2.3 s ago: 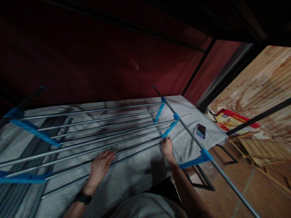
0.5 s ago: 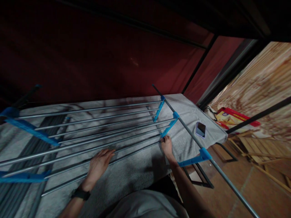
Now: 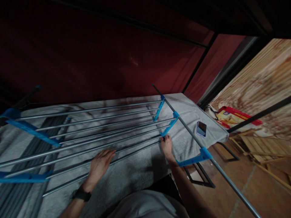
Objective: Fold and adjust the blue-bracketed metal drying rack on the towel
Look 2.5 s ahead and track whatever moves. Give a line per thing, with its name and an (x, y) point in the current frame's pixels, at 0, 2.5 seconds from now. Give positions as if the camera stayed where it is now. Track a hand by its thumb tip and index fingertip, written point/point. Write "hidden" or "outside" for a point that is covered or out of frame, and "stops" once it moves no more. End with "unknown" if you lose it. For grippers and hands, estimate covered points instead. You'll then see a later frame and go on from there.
metal drying rack with blue brackets: (116, 128) (121, 131)
left hand: (114, 155)/(116, 151) (76, 175)/(81, 168)

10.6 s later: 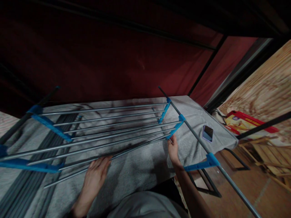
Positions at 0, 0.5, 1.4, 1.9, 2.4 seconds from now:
thin metal rod: (117, 157) (121, 155) (120, 151) (116, 152) (115, 148)
left hand: (108, 164)/(112, 158) (110, 160)/(114, 156) (110, 156)/(114, 152) (71, 168)/(76, 164) (14, 168)/(42, 172)
right hand: (168, 140)/(170, 133) (166, 141)/(168, 133) (140, 153)/(137, 147) (136, 149)/(128, 147) (135, 149)/(127, 147)

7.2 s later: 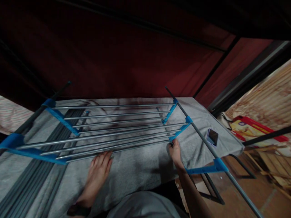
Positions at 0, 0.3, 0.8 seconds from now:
left hand: (110, 161)/(112, 153) (116, 154)/(118, 149) (116, 154)/(119, 150)

